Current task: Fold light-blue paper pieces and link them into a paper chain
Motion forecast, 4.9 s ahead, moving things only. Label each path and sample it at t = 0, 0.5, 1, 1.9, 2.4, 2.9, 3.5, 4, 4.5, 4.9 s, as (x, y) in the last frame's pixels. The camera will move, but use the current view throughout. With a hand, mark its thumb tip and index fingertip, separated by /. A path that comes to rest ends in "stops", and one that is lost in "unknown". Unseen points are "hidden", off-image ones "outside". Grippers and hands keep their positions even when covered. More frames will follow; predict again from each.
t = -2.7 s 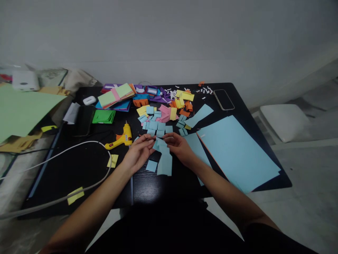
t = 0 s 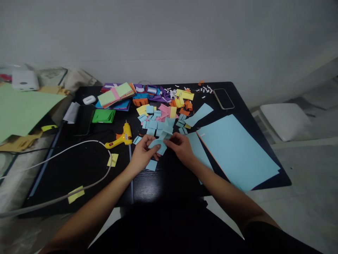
creased light-blue paper strip: (163, 138) (174, 137) (174, 140) (171, 138) (162, 135) (159, 140) (159, 139) (159, 142) stops
left hand: (163, 145)/(156, 142) (161, 145)/(156, 143) (160, 143)/(157, 142) (164, 149)/(162, 148) (160, 145)/(157, 141) (158, 143)/(155, 136) (158, 143)/(155, 138) (157, 144)/(159, 139) stops
right hand: (161, 141)/(167, 141) (166, 136)/(164, 139) (164, 140)/(162, 139) (162, 140)/(166, 138) (165, 137)/(169, 131) (164, 139)/(166, 136) stops

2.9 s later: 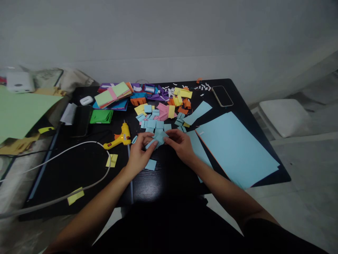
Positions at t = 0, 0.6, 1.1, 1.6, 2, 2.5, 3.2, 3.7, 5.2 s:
creased light-blue paper strip: (157, 139) (158, 139) (158, 141) (157, 141) (156, 143) (156, 145) (154, 146) (157, 145) (159, 141)
left hand: (157, 142)/(154, 136) (156, 142)/(154, 137) (155, 144)/(157, 138) (157, 146)/(159, 141) (155, 145)/(159, 140) (155, 143)/(157, 140) (150, 142)/(154, 139) (158, 144)/(155, 141) (156, 143)/(152, 139)

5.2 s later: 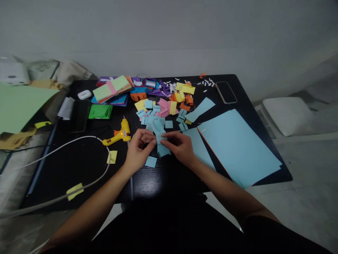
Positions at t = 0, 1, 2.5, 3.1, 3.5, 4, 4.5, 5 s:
creased light-blue paper strip: (160, 138) (160, 139) (155, 143) stops
left hand: (157, 140)/(152, 136) (157, 141)/(158, 138) (155, 143)/(156, 137) (158, 141)/(158, 142) (159, 142)/(158, 142) (158, 141)/(157, 142) (156, 140)/(155, 141) (156, 140)/(154, 140)

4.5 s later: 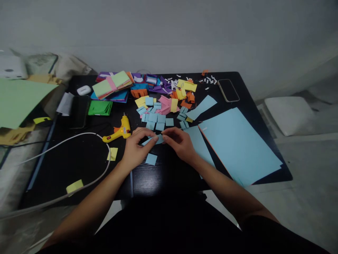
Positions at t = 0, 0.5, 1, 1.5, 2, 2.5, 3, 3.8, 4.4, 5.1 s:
creased light-blue paper strip: (156, 140) (155, 143) (158, 138) (159, 138) (158, 147) (158, 149) (158, 152) (161, 152) (163, 151) (161, 148)
left hand: (157, 138)/(156, 138) (156, 137)/(155, 138) (154, 144)/(155, 131) (156, 137)/(158, 135) (155, 146)/(159, 139) (156, 139)/(154, 142) (157, 140)/(156, 143) (157, 142)/(158, 144) (157, 142)/(157, 141) (151, 145)/(159, 140)
right hand: (161, 138)/(162, 136) (161, 140)/(161, 135) (164, 135)/(164, 128) (162, 139)/(160, 131) (162, 138)/(161, 133) (163, 140)/(160, 140) (162, 142)/(158, 142) (161, 143)/(157, 142) (159, 143)/(160, 140) (160, 142)/(160, 138)

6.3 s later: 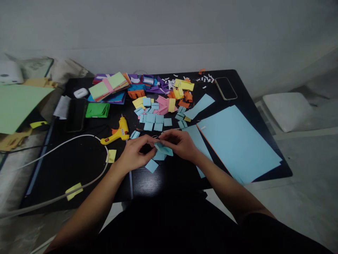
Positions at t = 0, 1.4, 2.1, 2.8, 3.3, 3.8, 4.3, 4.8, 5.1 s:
creased light-blue paper strip: (162, 150) (160, 134) (161, 136) (160, 135) (158, 148) (155, 152) (154, 152) (154, 152) (154, 149)
left hand: (155, 147)/(159, 143) (156, 139)/(156, 137) (157, 140)/(156, 140) (155, 138)/(155, 138) (154, 136)/(155, 137) (155, 139)/(154, 141) (156, 139)/(155, 141) (157, 139)/(156, 140) (154, 136)/(156, 137)

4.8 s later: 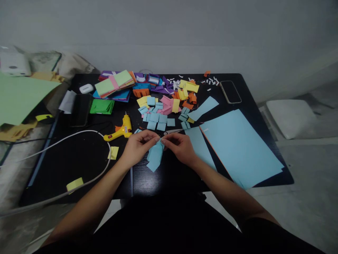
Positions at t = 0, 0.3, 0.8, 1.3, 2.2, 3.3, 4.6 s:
creased light-blue paper strip: (156, 151) (157, 148) (162, 150) (164, 151) (167, 158) (162, 155) (159, 158)
left hand: (161, 138)/(160, 140) (158, 136)/(159, 137) (157, 140)/(157, 137) (157, 149)/(160, 143) (162, 158)/(162, 157) (155, 144)/(159, 153) (161, 150)/(160, 148)
right hand: (159, 141)/(160, 141) (161, 139)/(162, 139) (160, 141)/(159, 137) (161, 141)/(163, 138) (163, 150)/(161, 141) (170, 150)/(167, 153) (161, 147)/(160, 145)

